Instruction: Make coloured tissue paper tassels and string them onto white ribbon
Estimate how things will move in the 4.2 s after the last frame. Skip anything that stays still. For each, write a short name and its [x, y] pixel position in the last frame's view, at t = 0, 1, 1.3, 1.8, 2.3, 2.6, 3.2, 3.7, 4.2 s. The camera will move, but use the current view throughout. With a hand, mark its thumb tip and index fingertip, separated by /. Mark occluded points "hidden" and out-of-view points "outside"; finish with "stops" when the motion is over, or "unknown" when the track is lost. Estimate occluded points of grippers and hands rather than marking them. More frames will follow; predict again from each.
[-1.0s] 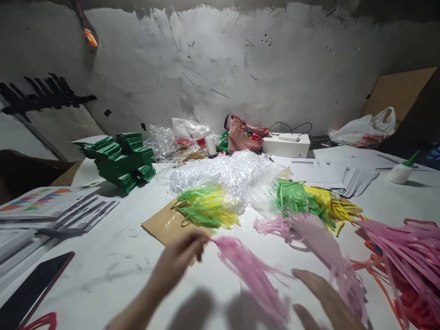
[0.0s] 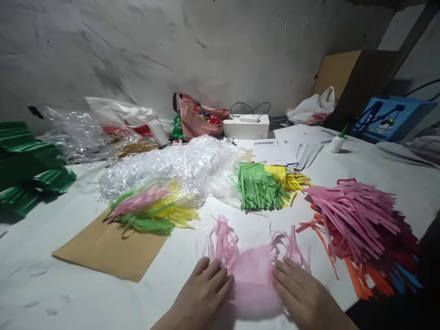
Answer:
pink fringed tissue sheet: [253, 275] [245, 281] [244, 275] [243, 268] [240, 269] [243, 280] [243, 271] [242, 279] [243, 282]
right hand: [290, 289]/[269, 281] [278, 322]/[258, 313] [270, 297]/[259, 299] [265, 270]/[255, 263] [266, 305]/[253, 305] [268, 303]/[255, 297] [268, 266]/[268, 273] [255, 291]/[254, 304] [279, 287]/[269, 292]

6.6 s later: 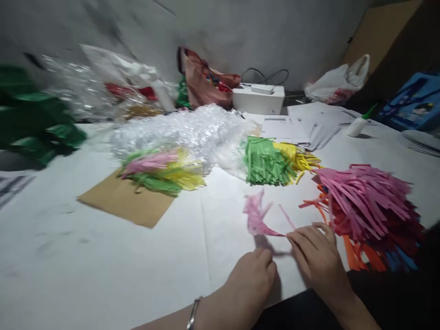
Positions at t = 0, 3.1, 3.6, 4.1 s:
pink fringed tissue sheet: [283, 236] hidden hidden [255, 253]
left hand: [269, 268]/[273, 280] [244, 143]/[240, 147] unknown

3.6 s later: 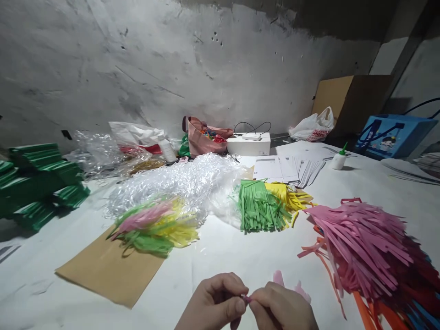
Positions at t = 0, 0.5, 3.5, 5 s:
stack of pink fringed tissue: [359, 237] [359, 237] hidden [302, 182]

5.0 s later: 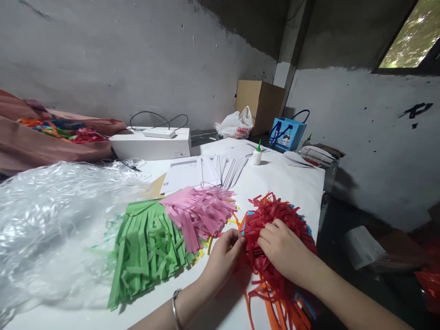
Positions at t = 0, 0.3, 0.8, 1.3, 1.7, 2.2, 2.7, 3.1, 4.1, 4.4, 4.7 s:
stack of red fringed tissue: [276, 234] [276, 234] [277, 234] [277, 233] [277, 234] [277, 235] [278, 235] [276, 239] [254, 198] [247, 202] [247, 202]
red fringed tissue sheet: hidden hidden hidden hidden hidden [255, 225] [256, 224] [251, 214] outside hidden hidden
left hand: [245, 237]/[243, 244] [244, 240]/[244, 243] [245, 246]/[250, 249] [245, 236]/[244, 244] [246, 235]/[245, 243] [248, 232]/[247, 239] [253, 232]/[251, 239] [227, 216]/[227, 221] unknown
right hand: [266, 242]/[265, 252] [263, 240]/[265, 248] [256, 240]/[260, 241] [257, 244]/[260, 249] [253, 248]/[255, 242] [260, 237]/[259, 239] [262, 233]/[260, 235] [284, 218]/[278, 223] [208, 199]/[211, 190] outside unknown

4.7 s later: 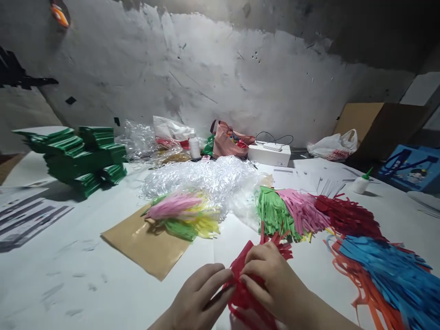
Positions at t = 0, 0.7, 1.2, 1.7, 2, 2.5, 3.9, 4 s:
red fringed tissue sheet: [249, 280] [249, 297] [277, 286] [281, 305] [297, 321] outside outside outside
red fringed tissue sheet: hidden hidden [214, 274] [234, 239] stops
left hand: [226, 293]/[236, 290] [219, 324]/[229, 321] [187, 282]/[189, 293] outside/[216, 279] [261, 309]/[283, 285] outside/[287, 283] outside outside
right hand: [244, 276]/[243, 287] [241, 301]/[239, 315] [308, 271]/[305, 278] outside/[291, 327] outside outside/[293, 313] outside outside

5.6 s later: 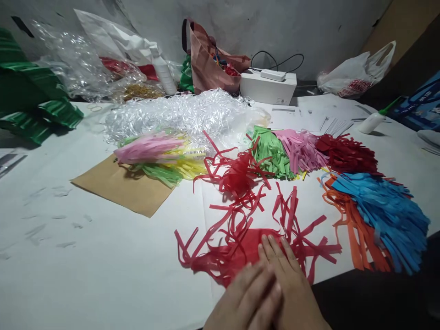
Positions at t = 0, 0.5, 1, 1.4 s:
red fringed tissue sheet: [249, 252] [256, 262] [250, 250] [251, 248]
left hand: [259, 297]/[275, 277] [239, 282]/[247, 269] [231, 242]/[230, 255] [231, 239]/[228, 253]
right hand: [271, 271]/[257, 249] [274, 288]/[265, 280] [269, 239]/[264, 248] [270, 235]/[266, 232]

